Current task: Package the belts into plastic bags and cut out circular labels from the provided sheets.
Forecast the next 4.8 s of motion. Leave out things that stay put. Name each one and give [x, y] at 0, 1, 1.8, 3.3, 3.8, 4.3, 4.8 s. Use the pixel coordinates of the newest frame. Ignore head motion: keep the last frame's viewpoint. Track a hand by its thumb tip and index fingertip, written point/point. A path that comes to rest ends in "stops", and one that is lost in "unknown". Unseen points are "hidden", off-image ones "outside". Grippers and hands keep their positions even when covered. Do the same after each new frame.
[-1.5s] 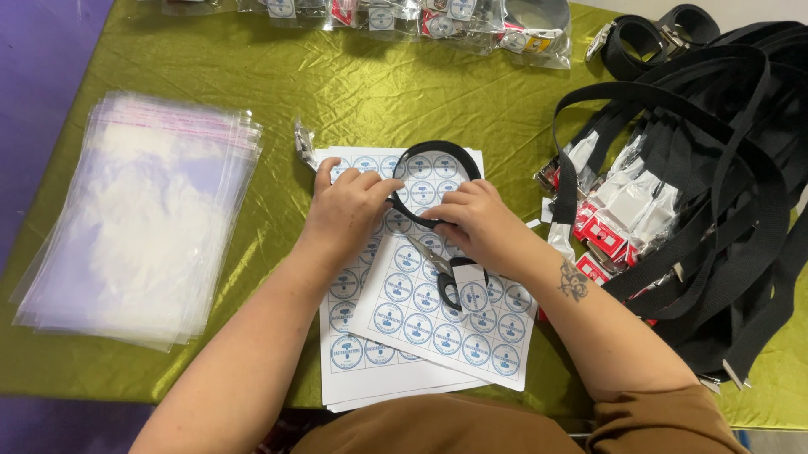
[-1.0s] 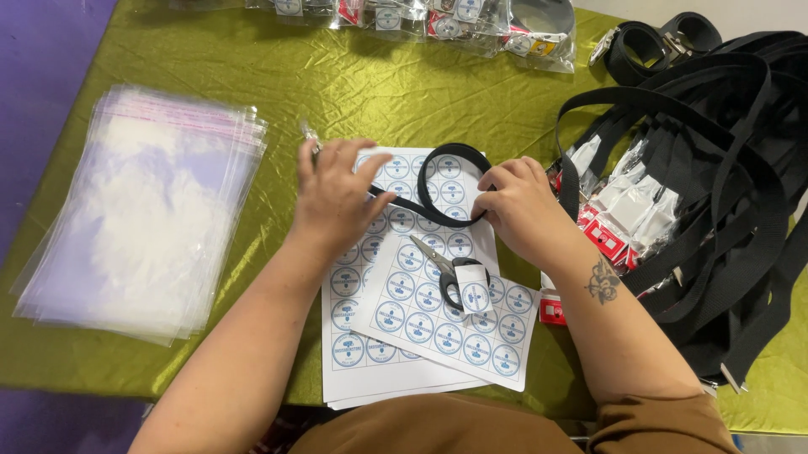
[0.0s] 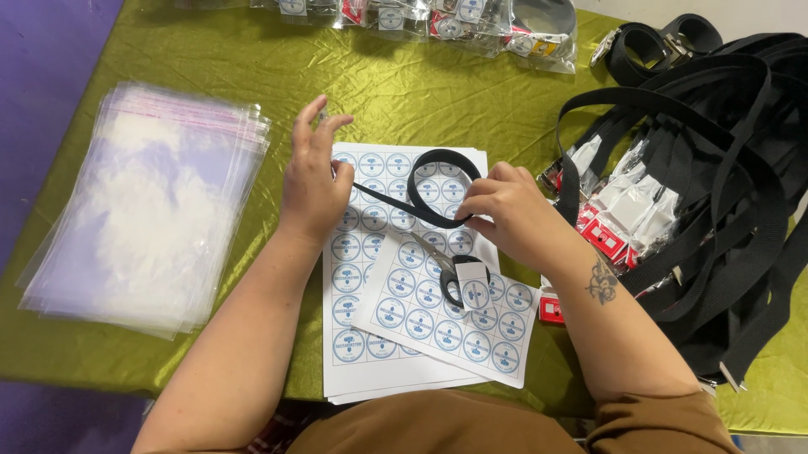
black belt with metal buckle: [442, 188] [447, 184] [435, 166] [433, 184] [445, 169] stops
left hand: [333, 166]/[349, 124] [372, 186]/[387, 165] [391, 190]/[403, 172] [392, 207]/[401, 172] [381, 189]/[378, 161] [362, 157]/[360, 138] [274, 147]/[222, 110]
right hand: [466, 223]/[463, 220] [455, 214]/[451, 207] [442, 204]/[435, 198] [460, 214]/[456, 211] [458, 202]/[471, 197] [459, 199]/[463, 182] [457, 212]/[460, 174]

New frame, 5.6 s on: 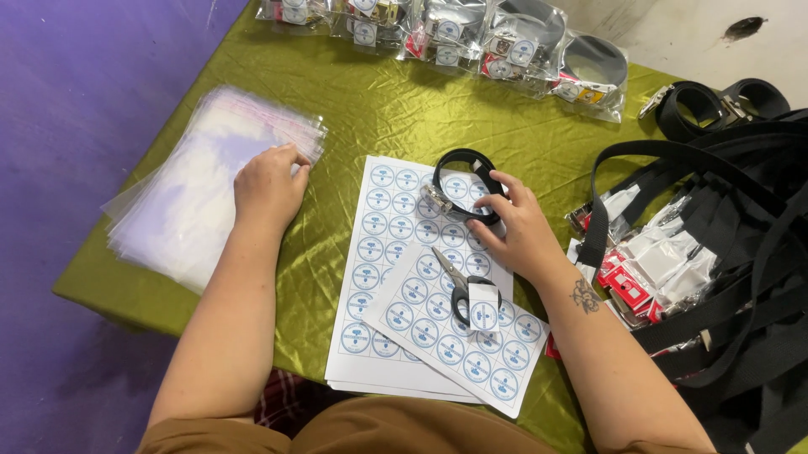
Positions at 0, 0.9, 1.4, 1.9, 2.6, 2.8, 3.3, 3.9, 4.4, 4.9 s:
black belt with metal buckle: [466, 185] [465, 184] [467, 182] [470, 181] [459, 184] [457, 191] stops
clear plastic bag: [212, 183] [355, 131] [352, 126] [348, 124] [345, 124] [347, 123] [347, 123] [354, 125] stops
left hand: [305, 169]/[304, 169] [416, 229]/[400, 199] [371, 186]/[371, 181] [367, 194]/[376, 184] [364, 193]/[376, 184] [365, 196]/[376, 186] [383, 185]/[378, 181] [370, 193]/[374, 184] [367, 166]/[389, 156] [339, 152]/[356, 148]
right hand: [473, 224]/[478, 207] [465, 229]/[488, 218] [479, 219]/[495, 216] [492, 212]/[489, 200] [484, 207]/[480, 200] [481, 214]/[477, 207] stops

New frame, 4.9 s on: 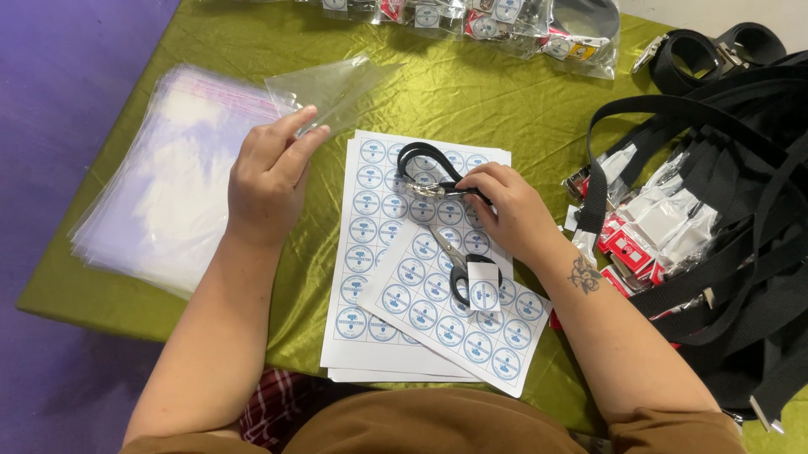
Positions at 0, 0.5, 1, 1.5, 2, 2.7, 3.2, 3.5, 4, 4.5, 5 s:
black belt with metal buckle: [436, 173] [423, 175] [442, 167] [456, 155] [423, 166] [425, 160] [430, 154] [421, 158] [429, 154] [428, 164] [434, 173]
clear plastic bag: [324, 98] [359, 105] [388, 120] [403, 125] [391, 123] [388, 129] [401, 137] [407, 148] [447, 179] [463, 196] [472, 205]
left hand: [309, 135]/[327, 130] [348, 157]/[367, 132] [395, 192]/[423, 164] [460, 216]/[445, 189] [387, 150]/[387, 134] [414, 172]/[406, 145] [387, 152]/[423, 142] [357, 144]/[403, 135] [325, 157]/[415, 140] [336, 164]/[431, 145] [347, 159]/[444, 148]
right hand: [465, 196]/[461, 187] [463, 194]/[456, 189] [462, 189]/[459, 180] [475, 181]/[471, 169] [452, 196]/[445, 187] [446, 208]/[432, 190] [454, 204]/[443, 192] [441, 210]/[432, 195] [455, 207]/[444, 198] [437, 220]/[443, 216] [439, 225]/[456, 223]

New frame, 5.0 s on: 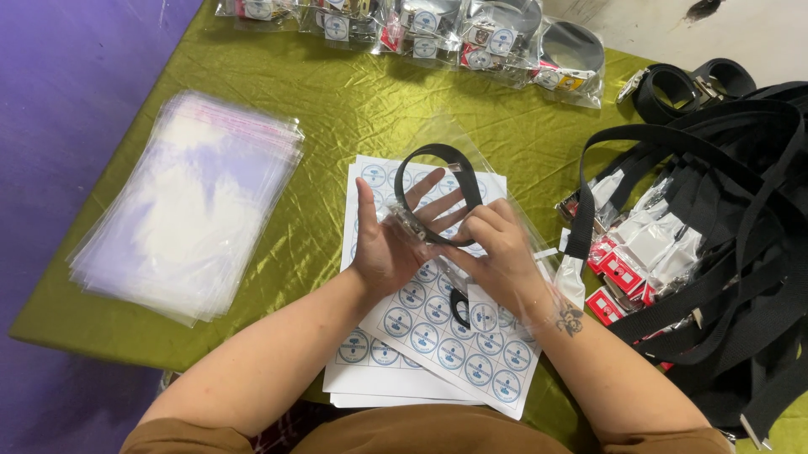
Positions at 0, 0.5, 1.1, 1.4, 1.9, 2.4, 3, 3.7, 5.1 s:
black belt with metal buckle: [437, 194] [438, 194] [433, 184] [424, 187] [419, 155] [397, 146] stops
clear plastic bag: [473, 224] [474, 225] [470, 213] [470, 204] [451, 173] [441, 156] stops
black-handled scissors: [458, 289] [458, 289] [458, 289] [458, 289] [458, 289] [458, 289] [468, 248] [459, 238] [443, 249]
small paper piece with round label: [484, 310] [484, 310] [484, 310] [484, 310] [484, 310] [484, 310] [461, 271] [421, 216] [425, 193]
left hand: [352, 180]/[445, 169] [372, 181]/[450, 179] [373, 146]/[344, 131] [392, 177]/[392, 159] [412, 211]/[406, 157] [438, 260]/[429, 232] [479, 291]/[467, 250] [434, 217]/[428, 207] [420, 203]/[415, 210]
right hand: [440, 244]/[457, 242] [441, 242]/[460, 242] [450, 226]/[450, 220] [455, 216]/[468, 207] [479, 202]/[466, 173] [482, 208]/[482, 198] [476, 246]/[475, 239] [471, 258]/[483, 243] [438, 278]/[422, 259]

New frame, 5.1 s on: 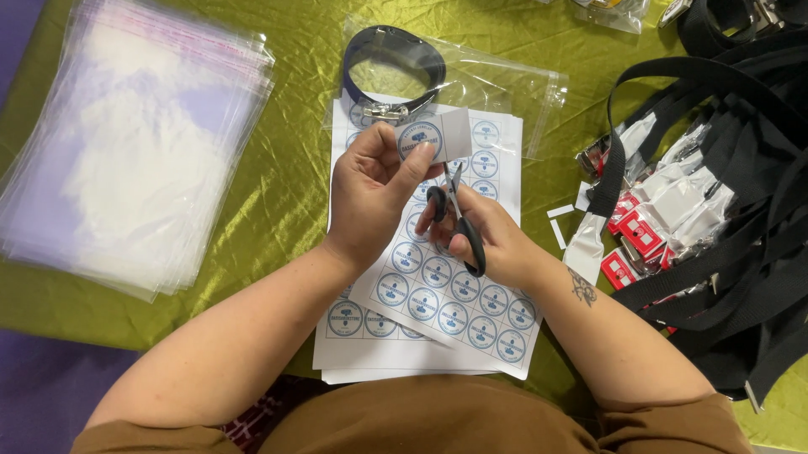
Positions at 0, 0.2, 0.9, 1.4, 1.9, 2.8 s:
small paper piece with round label: [433, 137] [441, 147] [445, 153] [443, 151] [437, 148] [432, 154]
left hand: [424, 149]/[417, 158] [426, 160]/[419, 169] [427, 166]/[423, 172] [428, 167]/[423, 170] [422, 163]/[416, 169] [425, 160]/[418, 156]
right hand: [446, 244]/[424, 216] [446, 245]/[421, 217] [446, 243]/[424, 216] [443, 237]/[427, 216] [430, 228]/[430, 225] [428, 231]/[435, 232]

